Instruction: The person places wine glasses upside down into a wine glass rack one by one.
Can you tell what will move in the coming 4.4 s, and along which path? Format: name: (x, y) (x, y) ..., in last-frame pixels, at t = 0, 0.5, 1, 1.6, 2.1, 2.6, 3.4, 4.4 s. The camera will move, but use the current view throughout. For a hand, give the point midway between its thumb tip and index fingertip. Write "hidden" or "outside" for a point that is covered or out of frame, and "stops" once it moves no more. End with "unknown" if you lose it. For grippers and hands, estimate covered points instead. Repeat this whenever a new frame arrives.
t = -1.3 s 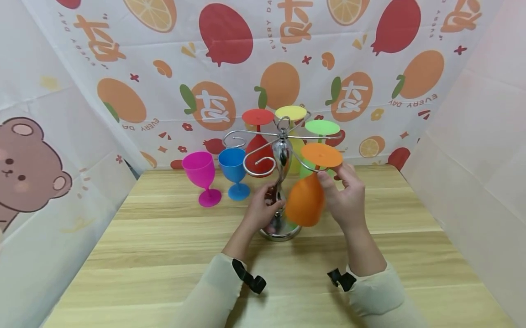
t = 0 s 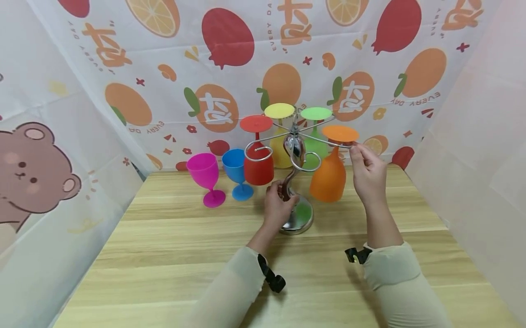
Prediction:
left hand: (278, 189) (278, 190) (279, 191) (276, 194) (274, 197) (236, 199) (228, 162) (236, 166)
right hand: (337, 144) (343, 161) (304, 184) (280, 196) (317, 167) (313, 168) stops

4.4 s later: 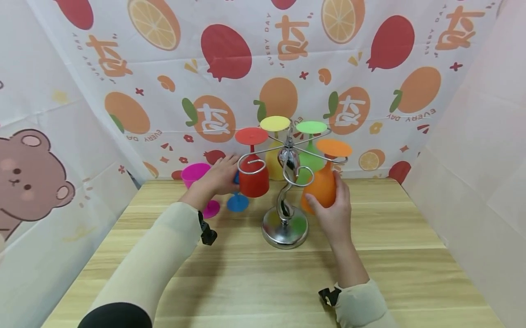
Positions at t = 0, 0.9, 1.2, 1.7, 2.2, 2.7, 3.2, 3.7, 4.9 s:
blue plastic wine glass: (237, 183) (235, 174) (234, 163) (227, 147) (211, 144) (209, 148) (212, 189) (230, 215) (266, 221)
left hand: (232, 175) (227, 164) (224, 152) (214, 137) (198, 127) (197, 129) (198, 158) (210, 188) (244, 199)

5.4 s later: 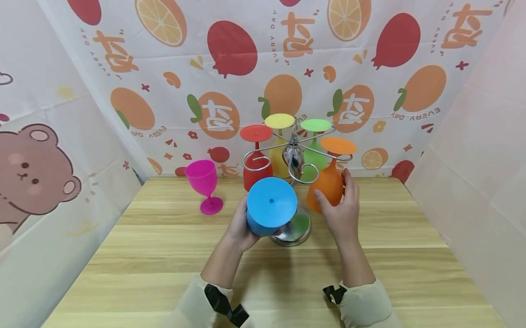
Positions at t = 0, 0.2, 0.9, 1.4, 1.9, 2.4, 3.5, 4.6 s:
blue plastic wine glass: (268, 210) (271, 209) (273, 208) (279, 208) (281, 208) (284, 205) (285, 205) (306, 202)
left hand: (249, 191) (251, 192) (255, 191) (255, 195) (254, 192) (254, 190) (264, 201) (285, 210)
right hand: (317, 179) (323, 178) (303, 197) (269, 212) (269, 211) (272, 209) (278, 201) (301, 193)

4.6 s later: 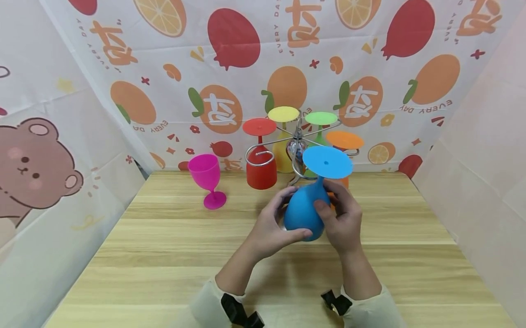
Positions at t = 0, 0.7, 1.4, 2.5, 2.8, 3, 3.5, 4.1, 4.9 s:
blue plastic wine glass: (311, 200) (317, 193) (311, 189) (298, 191) (297, 191) (297, 194) (299, 197) (305, 197) (304, 195)
left hand: (290, 208) (297, 198) (292, 193) (281, 196) (280, 198) (280, 199) (282, 205) (287, 205) (288, 203)
right hand: (306, 191) (315, 184) (306, 182) (291, 188) (289, 192) (289, 194) (292, 199) (299, 198) (298, 197)

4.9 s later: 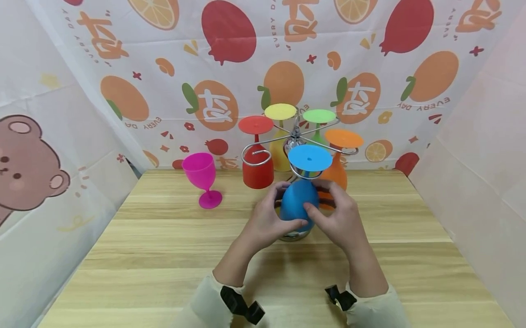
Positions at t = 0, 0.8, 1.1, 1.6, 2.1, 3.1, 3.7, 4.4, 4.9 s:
right hand: (295, 196) (295, 194) (295, 193) (294, 193) (296, 192) (327, 174) (319, 173) stops

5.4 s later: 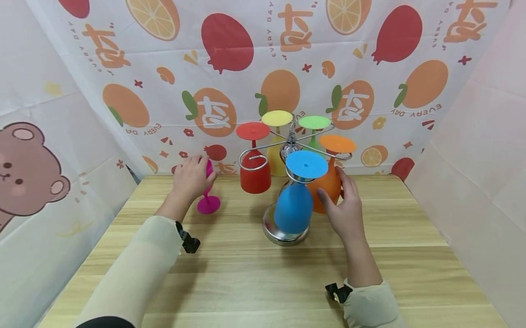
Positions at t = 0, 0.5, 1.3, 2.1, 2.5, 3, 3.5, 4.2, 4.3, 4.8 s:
pink plastic wine glass: (206, 181) (206, 181) (209, 204) (219, 207) (229, 203) (240, 201) (237, 199) (239, 203) (240, 203) (247, 201)
left hand: (198, 165) (197, 165) (200, 177) (210, 189) (225, 193) (231, 193) (231, 191) (230, 193) stops
right hand: (314, 177) (314, 177) (314, 177) (315, 176) (320, 176) (337, 186) (273, 211) (231, 216) (231, 216) (236, 212)

